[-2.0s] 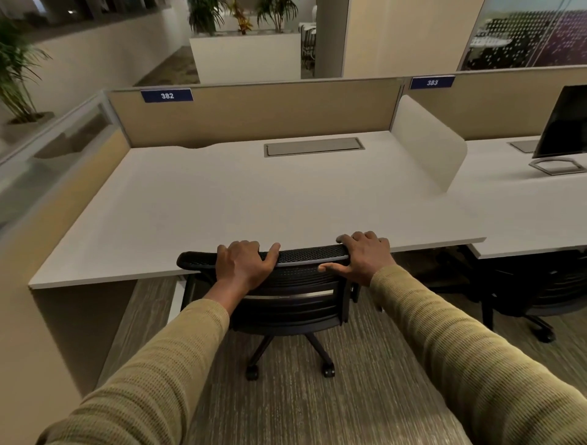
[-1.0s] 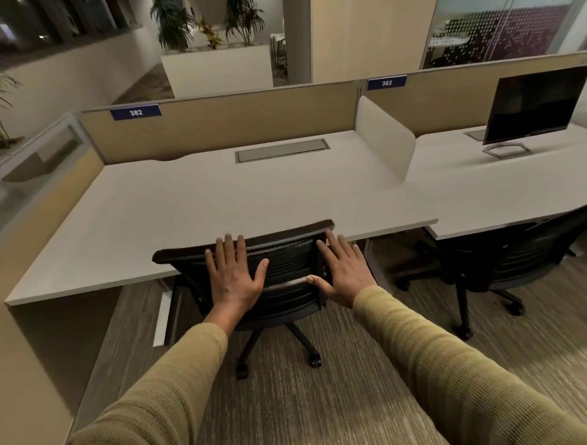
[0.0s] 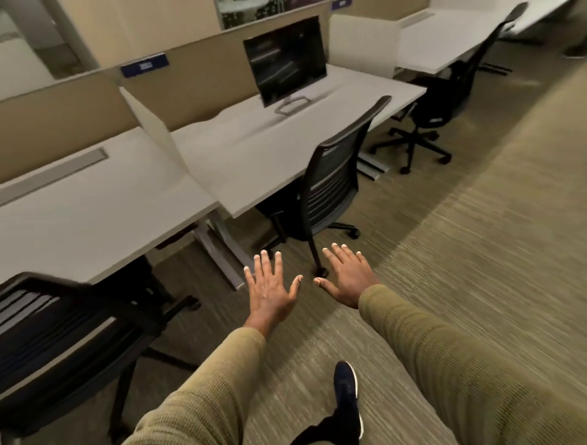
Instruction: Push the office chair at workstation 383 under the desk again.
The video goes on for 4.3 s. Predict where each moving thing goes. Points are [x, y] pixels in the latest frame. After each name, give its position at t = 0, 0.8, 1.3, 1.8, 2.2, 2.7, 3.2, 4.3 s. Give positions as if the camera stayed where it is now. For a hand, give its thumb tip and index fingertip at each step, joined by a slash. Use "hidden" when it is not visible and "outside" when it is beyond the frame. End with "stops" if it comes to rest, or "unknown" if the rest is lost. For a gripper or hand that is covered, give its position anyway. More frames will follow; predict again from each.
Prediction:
black mesh-back office chair: [321, 191] [321, 191] [321, 191] [321, 191] [324, 200] [344, 205] [363, 201] [351, 184]
left hand: [303, 272]/[280, 249] [387, 185]/[367, 173] [404, 144]/[382, 136] [354, 114]/[336, 121] [338, 124]/[326, 149] [367, 130]/[363, 153] [398, 126]/[393, 149] [366, 107]/[363, 129]
right hand: [319, 273]/[330, 243] [399, 180]/[407, 165] [416, 137]/[418, 126] [379, 98]/[376, 92] [367, 105]/[371, 116] [405, 112]/[405, 119] [437, 101]/[434, 113] [404, 90]/[406, 98]

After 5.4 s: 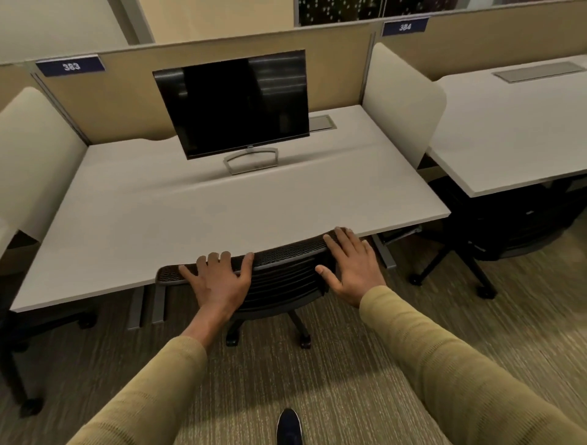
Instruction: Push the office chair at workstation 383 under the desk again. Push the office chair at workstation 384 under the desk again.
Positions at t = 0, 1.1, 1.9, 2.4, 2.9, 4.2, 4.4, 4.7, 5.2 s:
black mesh-back office chair: [273, 286] [292, 276] stops
black mesh-back office chair: [509, 225] [509, 225] [509, 225] [509, 225] [500, 226] [522, 247] [535, 255] [546, 258] [544, 245]
left hand: [254, 256]/[233, 261] outside/[544, 283] outside outside outside outside outside outside outside
right hand: [323, 266]/[332, 237] outside outside outside outside outside outside outside outside

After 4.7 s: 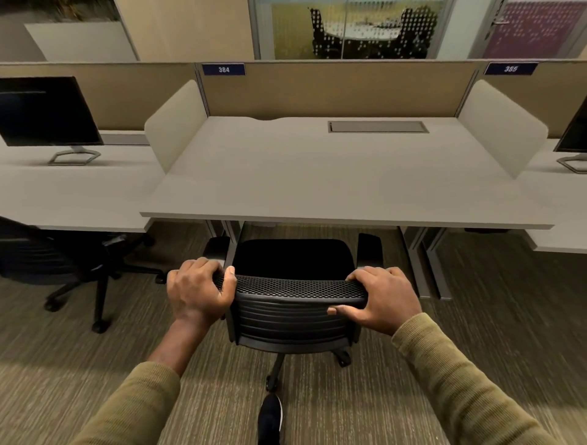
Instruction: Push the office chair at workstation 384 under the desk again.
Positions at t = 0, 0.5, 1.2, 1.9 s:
black mesh-back office chair: [293, 309] [305, 296] [318, 266] [323, 256]
left hand: [228, 268]/[220, 278] [249, 244]/[240, 257] [278, 205]/[266, 218] [289, 195]/[275, 207]
right hand: [331, 306]/[347, 279] [340, 283]/[360, 262] [349, 227]/[371, 217] [355, 213]/[377, 205]

